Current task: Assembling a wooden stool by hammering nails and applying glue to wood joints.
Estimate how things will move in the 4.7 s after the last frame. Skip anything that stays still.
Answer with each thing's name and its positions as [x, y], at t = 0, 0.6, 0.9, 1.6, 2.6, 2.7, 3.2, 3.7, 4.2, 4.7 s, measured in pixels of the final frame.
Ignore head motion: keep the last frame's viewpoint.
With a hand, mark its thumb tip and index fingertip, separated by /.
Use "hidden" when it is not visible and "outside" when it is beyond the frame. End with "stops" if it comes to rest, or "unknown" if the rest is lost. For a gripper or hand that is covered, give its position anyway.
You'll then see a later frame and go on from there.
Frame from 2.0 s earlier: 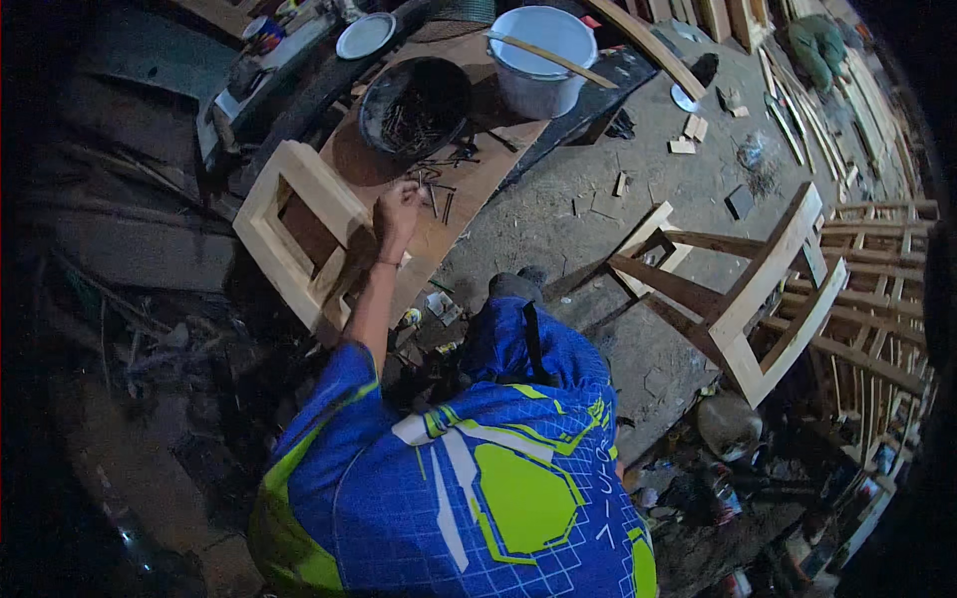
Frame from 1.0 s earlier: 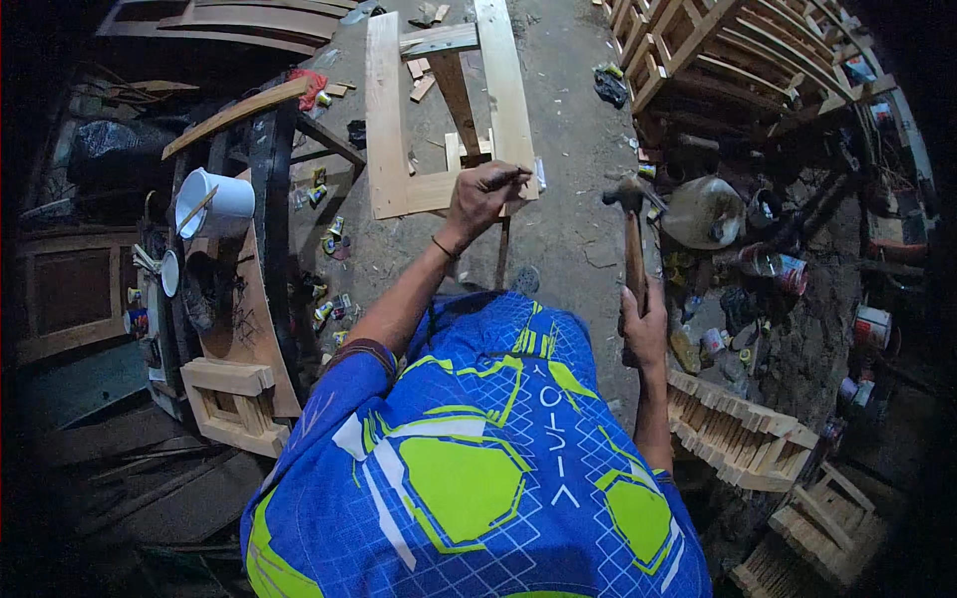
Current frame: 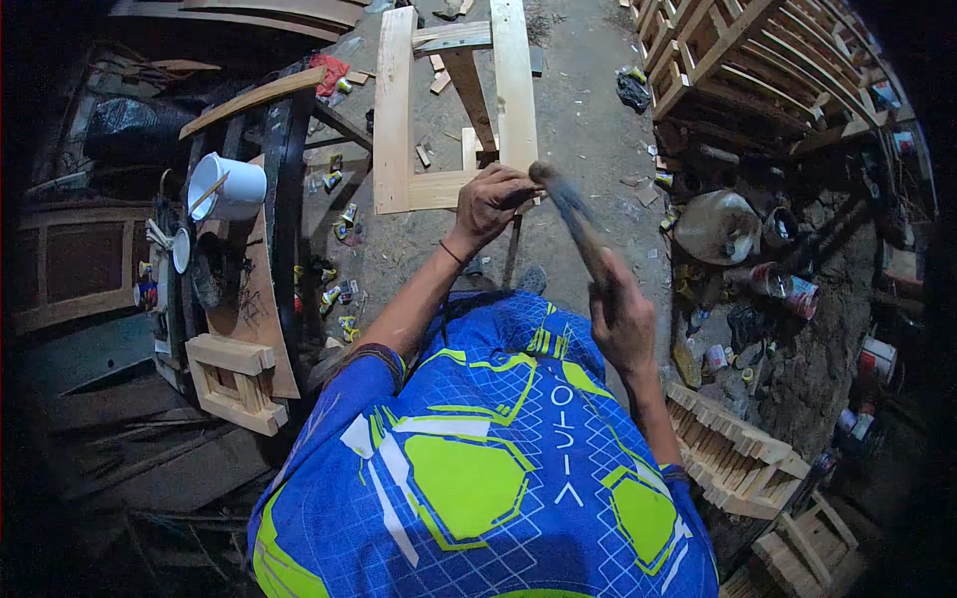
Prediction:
claw hammer with wooden handle: [577, 227] [563, 171] [528, 153] [526, 151] [530, 153] [531, 151] [559, 171] [566, 236] [577, 235] [602, 277]
wooden stool frame: [453, 112] [503, 106] [492, 103] [483, 99] [466, 98] [466, 97] [467, 101] [459, 103] [455, 104] [448, 113]
left hand: [533, 200]/[535, 185] [518, 217]/[497, 142] [511, 210]/[503, 132] [517, 203]/[507, 128] [515, 201]/[507, 125] [515, 203]/[508, 126] [517, 204]/[506, 133] [514, 205]/[511, 130] [518, 204]/[511, 132] [508, 196]/[500, 132]
right hand: [595, 296]/[612, 251] [552, 217]/[568, 175] [518, 200]/[526, 162] [508, 199]/[521, 165] [529, 204]/[527, 165] [529, 205]/[527, 165] [545, 208]/[578, 177] [560, 273]/[572, 254] [599, 242]/[602, 236] [612, 312]/[615, 288]

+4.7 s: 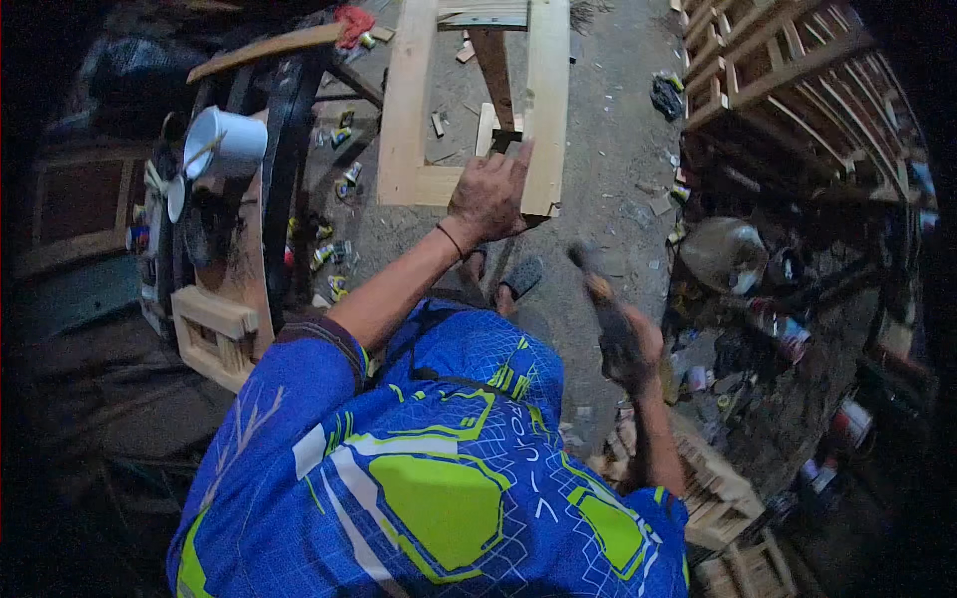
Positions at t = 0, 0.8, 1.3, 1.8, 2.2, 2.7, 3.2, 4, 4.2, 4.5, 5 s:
claw hammer with wooden handle: [604, 303] [689, 425] [588, 258] [613, 256] [617, 295] [562, 243] [569, 248] [546, 260] [541, 265] [507, 282] [505, 334]
wooden stool frame: [476, 102] [484, 100] [484, 98] [492, 95] [481, 107] [438, 128] stops
metal nail: hidden hidden hidden hidden hidden hidden hidden [206, 280] [201, 262] [226, 226] [360, 189]
left hand: [523, 204]/[526, 138] [530, 210]/[532, 139] [536, 205]/[535, 143] [543, 207]/[537, 142] [518, 242]/[487, 159] [224, 288]/[231, 302] [221, 275]/[218, 279] [206, 285]/[209, 282] [202, 273]/[208, 269] [227, 245]/[231, 223] [366, 199]/[375, 187]
right hand: [607, 339]/[614, 317] [581, 343]/[585, 320] [600, 315]/[610, 306] [594, 305]/[609, 295] [591, 305]/[608, 288] [540, 281]/[576, 270] [538, 286]/[574, 277] [518, 291]/[538, 285] [517, 299]/[532, 289] [481, 327]/[494, 317] [481, 352]/[491, 358]

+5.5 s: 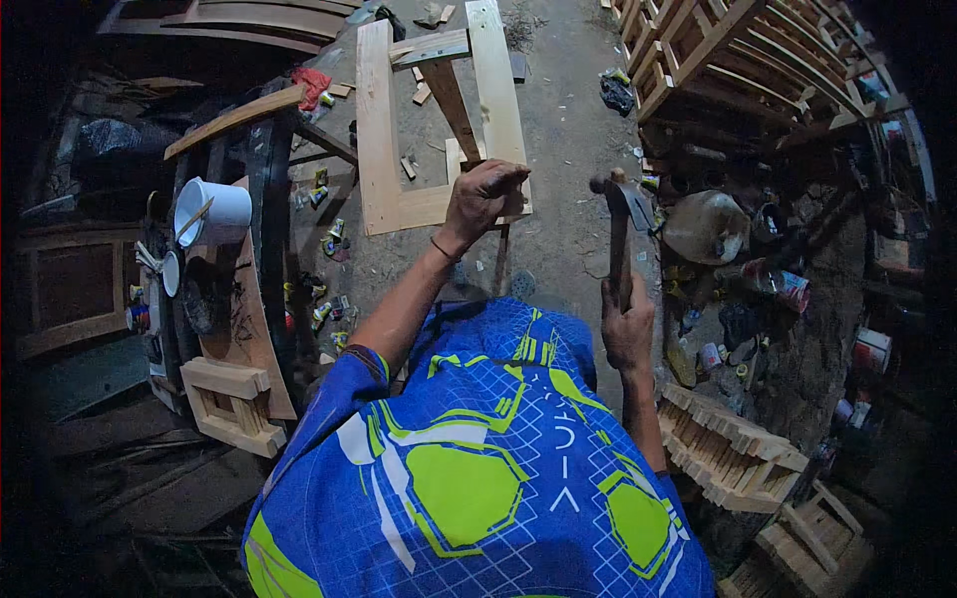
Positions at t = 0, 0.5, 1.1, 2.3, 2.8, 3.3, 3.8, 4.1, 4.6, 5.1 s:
claw hammer with wooden handle: [619, 239] [572, 236] [561, 254] [762, 262] [616, 272] [619, 332] [606, 329] [565, 344] [491, 349] [492, 342]
wooden stool frame: [441, 123] [441, 123] [499, 116] [433, 131] [439, 136] [474, 128] [478, 124] [485, 127] stops
metal nail: [522, 179] [530, 184] [528, 206] [528, 206] [528, 206] hidden hidden hidden hidden hidden
left hand: [506, 187]/[525, 171] [520, 201]/[531, 180] [473, 180]/[458, 190] [476, 186]/[469, 195] [523, 273]/[520, 256] [561, 222]/[557, 196] [582, 221]/[569, 216] [392, 306]/[400, 306] [238, 299]/[239, 292] [279, 254]/[283, 247]
right hand: [605, 283]/[616, 278] [576, 283]/[588, 264] [567, 257]/[559, 263] [647, 282]/[653, 265] [603, 306]/[609, 305] [606, 353]/[612, 351] [575, 341]/[582, 342] [545, 339]/[555, 343] [483, 346]/[495, 354] [479, 353]/[486, 361]

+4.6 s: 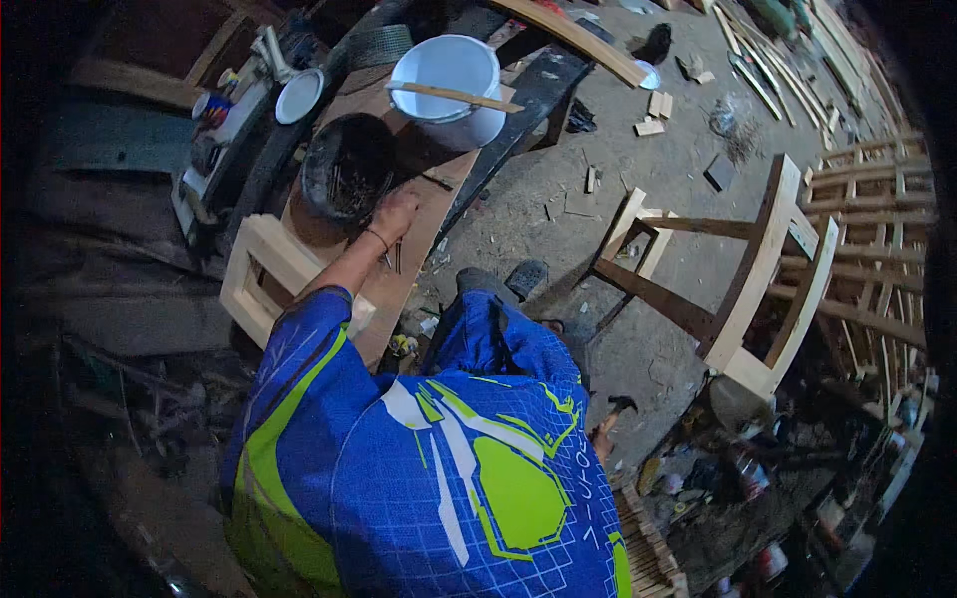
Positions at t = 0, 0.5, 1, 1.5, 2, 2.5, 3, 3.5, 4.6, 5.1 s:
claw hammer with wooden handle: [612, 419] [604, 406] [629, 437] [650, 408] [703, 422] [670, 393] [663, 355] [659, 358] [650, 356] [646, 342]
wooden stool frame: [733, 284] [733, 284] [733, 284] [733, 284] [733, 284] [756, 283] [763, 280] [744, 272] [735, 264] [732, 263]
metal nail: hidden hidden [701, 335] [706, 347] [709, 359] [703, 350] [697, 341] [690, 332] stops
left hand: [411, 206]/[415, 199] [571, 256]/[574, 250] [719, 340]/[726, 341] [718, 351]/[727, 359] [716, 361]/[722, 364] [730, 366]/[754, 364] [729, 370]/[751, 356] [702, 340]/[739, 349] [694, 321]/[734, 342] [698, 321]/[737, 333]
right hand: [611, 415]/[608, 422] [591, 409]/[586, 415] [611, 436]/[598, 438] [632, 413]/[624, 416] [678, 436]/[677, 436] [659, 377]/[676, 380] [690, 335]/[690, 335] [674, 342]/[680, 342] [667, 340]/[666, 338] [663, 332]/[662, 333]

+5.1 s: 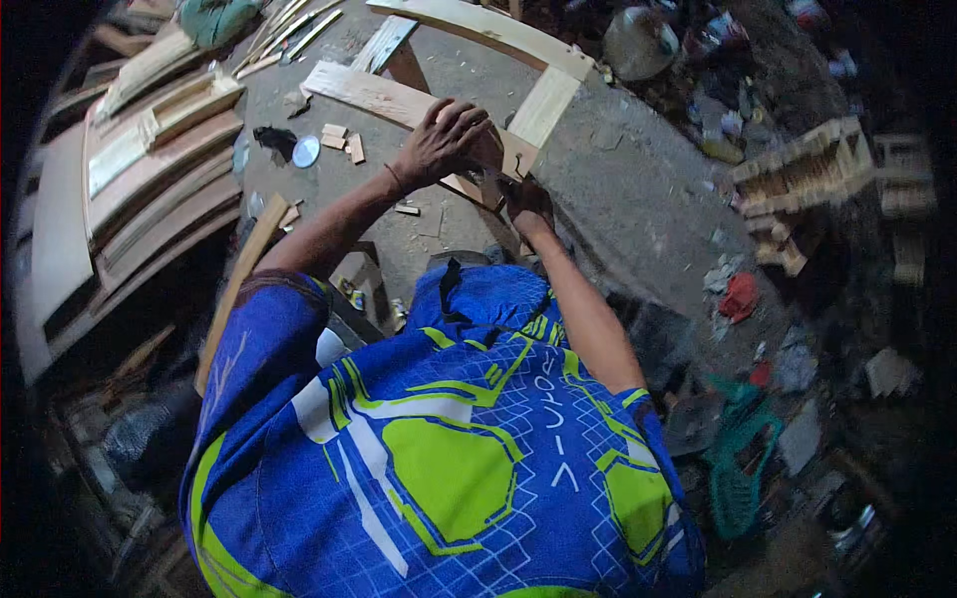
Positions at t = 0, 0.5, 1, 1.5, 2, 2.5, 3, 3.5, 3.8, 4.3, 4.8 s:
claw hammer with wooden handle: [516, 202] [542, 227] [593, 191] [598, 173] [533, 171] [535, 177] [538, 176] [542, 175] [567, 159] [629, 157] [669, 141]
wooden stool frame: [449, 93] [436, 112] [453, 140] [455, 141] [452, 127] [454, 130] [457, 127] [461, 128] stops
left hand: [477, 164]/[487, 121] [515, 202]/[454, 180] [492, 184]/[451, 187] [503, 181]/[460, 179] [493, 184]/[455, 180] [490, 187]/[454, 184] [484, 190]/[449, 183] [484, 191]/[455, 180] [503, 184]/[462, 179] stops
right hand: [504, 185]/[510, 182] [513, 206]/[506, 200] [616, 218]/[602, 208] [635, 208]/[609, 197] [587, 208]/[558, 167] [584, 209]/[557, 171] [589, 211]/[562, 177] [588, 210]/[563, 175] [604, 218]/[589, 185] [601, 242]/[601, 221] [614, 208]/[605, 184]

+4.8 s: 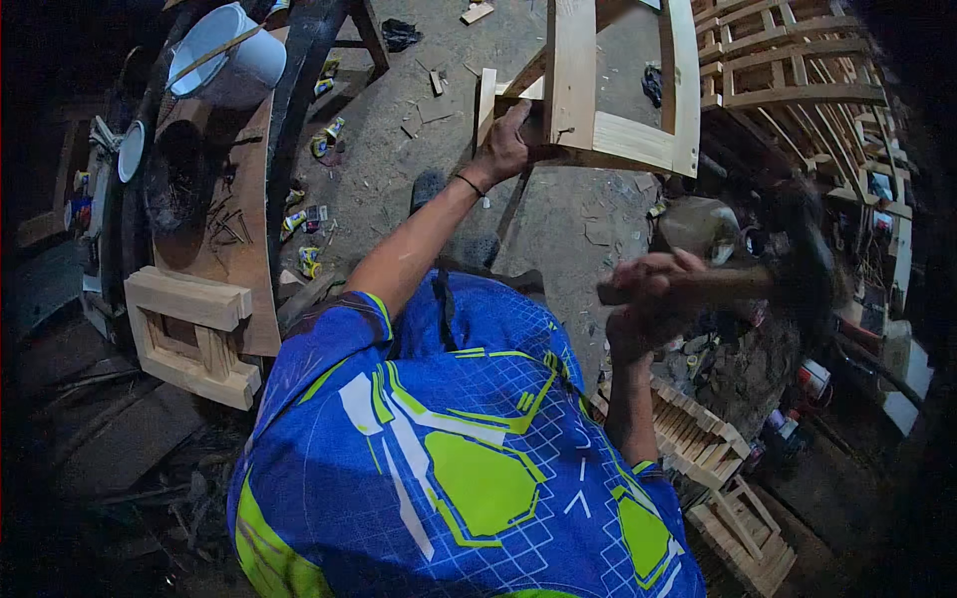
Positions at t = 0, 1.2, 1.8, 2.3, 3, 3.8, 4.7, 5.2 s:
claw hammer with wooden handle: [733, 284] [597, 281] [580, 398] [569, 298] [558, 281] [579, 277] [611, 271] [622, 268]
wooden stool frame: [601, 90] [559, 86] [553, 93] [559, 98] [555, 99] [560, 90] [593, 103] [593, 103]
left hand: [563, 151]/[548, 110] [526, 208]/[552, 173] [524, 234]/[542, 215] [534, 232]/[556, 218] [517, 231]/[545, 215] [542, 225]/[564, 207] [557, 210]/[579, 202] [384, 302]/[386, 289]
right hand: [635, 265]/[653, 243] [574, 318]/[588, 302] [539, 342]/[555, 328] [534, 330]/[552, 323] [537, 325]/[546, 318] [560, 315]/[566, 312] [592, 300]/[599, 298] [609, 280]/[627, 258]

